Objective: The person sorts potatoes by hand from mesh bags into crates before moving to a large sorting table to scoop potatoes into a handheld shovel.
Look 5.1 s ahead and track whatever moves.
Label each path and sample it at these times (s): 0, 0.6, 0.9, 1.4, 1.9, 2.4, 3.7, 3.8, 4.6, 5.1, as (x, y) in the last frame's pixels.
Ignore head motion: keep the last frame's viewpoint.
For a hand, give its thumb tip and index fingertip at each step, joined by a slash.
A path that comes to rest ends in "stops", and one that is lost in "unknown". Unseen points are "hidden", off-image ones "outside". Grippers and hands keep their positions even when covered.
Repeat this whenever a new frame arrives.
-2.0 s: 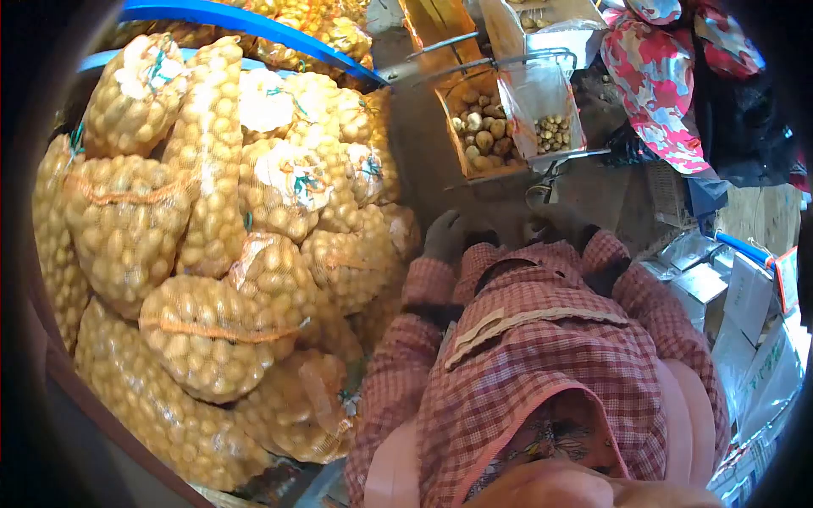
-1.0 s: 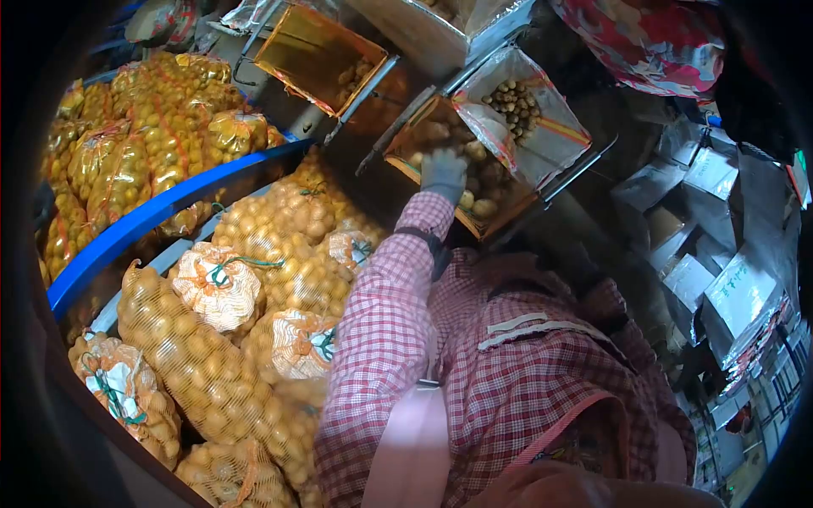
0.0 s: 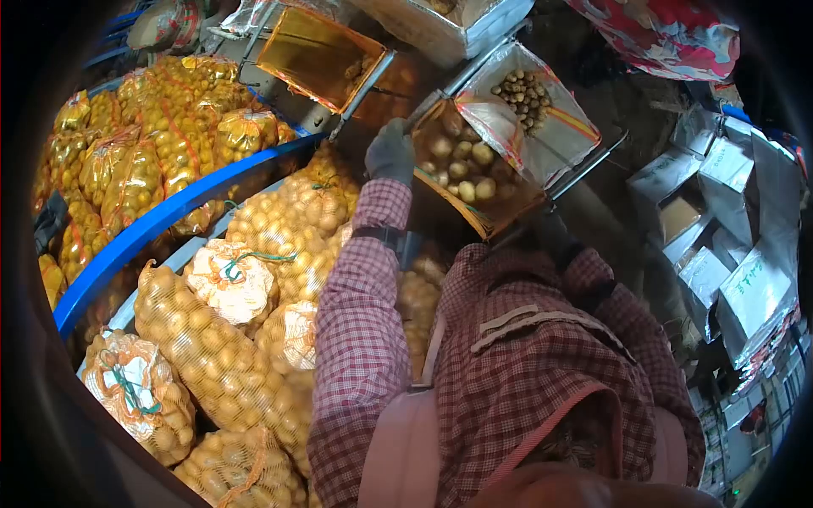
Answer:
left hand: (408, 134)/(400, 124) (452, 154)/(443, 142) (508, 213)/(506, 195) (485, 185)/(478, 167) (410, 222)/(405, 207) (321, 175)/(325, 173) (310, 171)/(315, 170) (304, 171)/(310, 169) (251, 150)/(253, 153) (223, 154)/(227, 154)
right hand: (522, 208)/(518, 205) (526, 205)/(523, 207) (524, 201)/(520, 196) (525, 203)/(522, 203) (521, 204)/(517, 204) (525, 200)/(524, 202) (525, 211)/(518, 213) (530, 222)/(530, 221) (343, 33)/(341, 39) (306, 36)/(305, 39)

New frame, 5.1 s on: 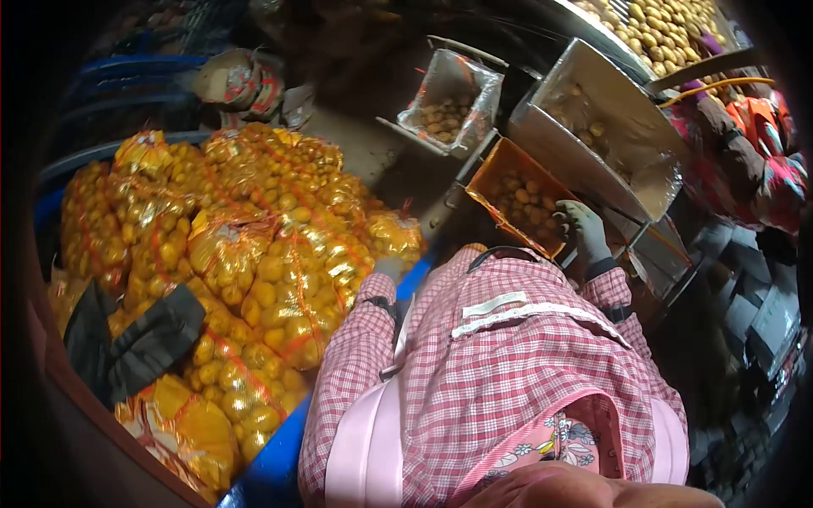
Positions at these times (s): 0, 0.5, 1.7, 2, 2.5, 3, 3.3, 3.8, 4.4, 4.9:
left hand: (401, 267)/(401, 265) (393, 279)/(390, 284) (361, 197)/(362, 195) (338, 167)/(336, 166) (345, 87)/(350, 89) (311, 92)/(316, 95) (308, 80)/(313, 84) outside outside outside
right hand: (569, 206)/(559, 203) (550, 174)/(540, 174) (526, 5)/outside (524, 1)/outside (532, 8)/outside (536, 10)/(575, 3) (534, 8)/(574, 2) (533, 8)/(574, 5) outside outside

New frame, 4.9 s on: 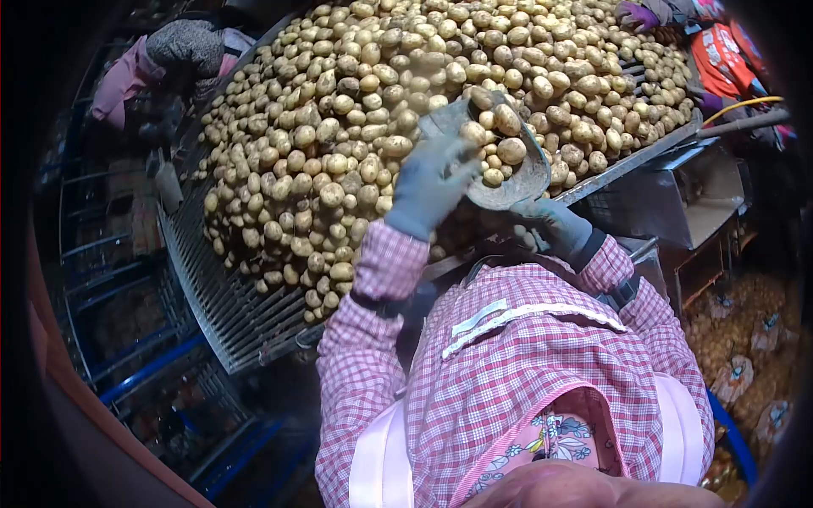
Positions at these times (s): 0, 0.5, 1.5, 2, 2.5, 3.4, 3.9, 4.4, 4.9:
metal hand scoop: (493, 152) (494, 169) (491, 195) (485, 192) (480, 195) (587, 146) (647, 149) (645, 151) (652, 146)
large round potato: (511, 150) (519, 166) (502, 183) (501, 183) (496, 186) hidden hidden hidden hidden
left hand: (477, 169)/(473, 147) (453, 123)/(453, 97) (481, 184)/(490, 170) (470, 205)/(470, 185) (444, 160)/(440, 139) (465, 99)/(437, 61) (584, 77)/(565, 41) (629, 83)/(623, 52) (476, 13)/outside
right hand: (518, 208)/(510, 213) (524, 234)/(517, 243) (510, 248)/(512, 262) (507, 247)/(508, 263) (499, 243)/(500, 264) (619, 202)/(619, 235) (664, 194)/(663, 221) (658, 192)/(653, 210) (665, 185)/(660, 206)

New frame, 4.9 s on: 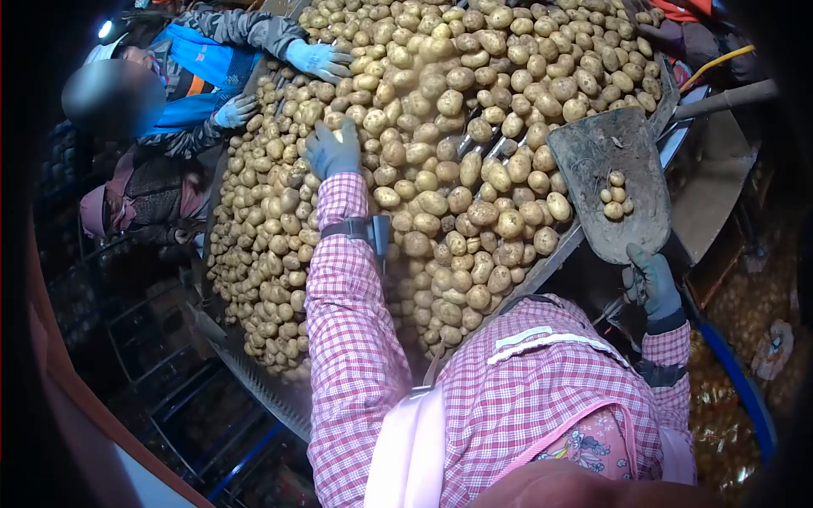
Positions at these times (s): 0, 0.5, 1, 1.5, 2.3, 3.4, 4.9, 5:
metal hand scoop: (611, 185) (605, 193) (587, 196) (593, 197) (596, 190) (581, 177) (563, 181) (563, 181)
left hand: (349, 125)/(315, 121) (478, 106)/(475, 96) (496, 115)/(486, 99) (488, 82)/(484, 75) (424, 71)/(392, 59) (453, 86)/(450, 75) (439, 70)/(445, 64) (439, 68)/(444, 66)
right hand: (633, 244)/(629, 273) (632, 253)/(630, 290) (624, 248)/(624, 289) (627, 250)/(626, 290) (626, 248)/(622, 271) (618, 239)/(616, 269) (605, 236)/(609, 271) (605, 236)/(609, 272)

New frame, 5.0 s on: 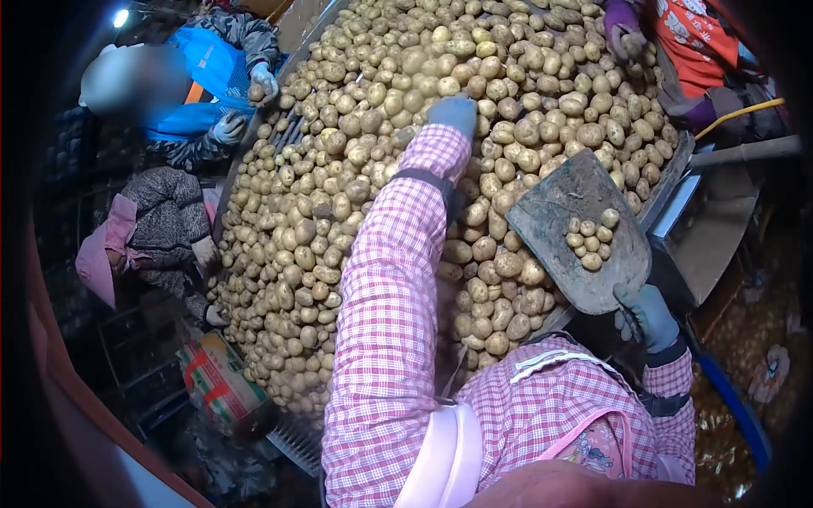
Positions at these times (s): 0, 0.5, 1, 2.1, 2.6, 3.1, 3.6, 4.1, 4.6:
left hand: (465, 110)/(469, 108) (489, 142)/(486, 131) (471, 105)/(469, 101) (530, 140)/(532, 126) (470, 120)/(449, 102) (468, 77)/(462, 68) (464, 76)/(464, 70) (409, 196)/(377, 157) (474, 139)/(423, 107)

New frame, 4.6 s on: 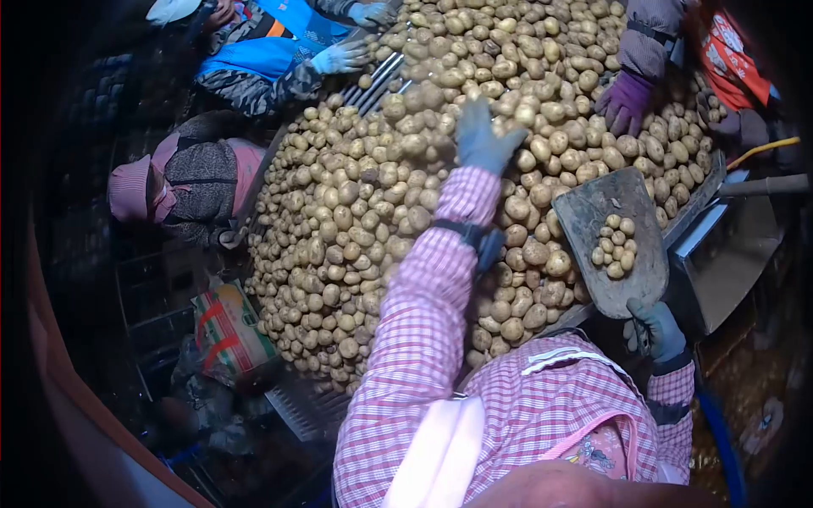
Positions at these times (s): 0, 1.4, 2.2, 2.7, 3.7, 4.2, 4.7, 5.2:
metal hand scoop: (612, 241) (611, 231) (605, 237) (599, 235) (590, 229) (588, 230) (592, 229) (594, 236)
left hand: (522, 131)/(479, 95) (468, 169)/(466, 157) (477, 142)/(475, 133) (462, 180)/(468, 164) (492, 166)/(493, 146) (519, 150)/(517, 129) (494, 88)/(498, 83) (454, 119)/(445, 115)
right hand: (635, 295)/(632, 322) (631, 300)/(624, 307) (629, 301)/(626, 321) (624, 297)/(624, 318) (618, 292)/(617, 313) (617, 292)/(618, 313) (621, 293)/(621, 311) (622, 300)/(623, 318)

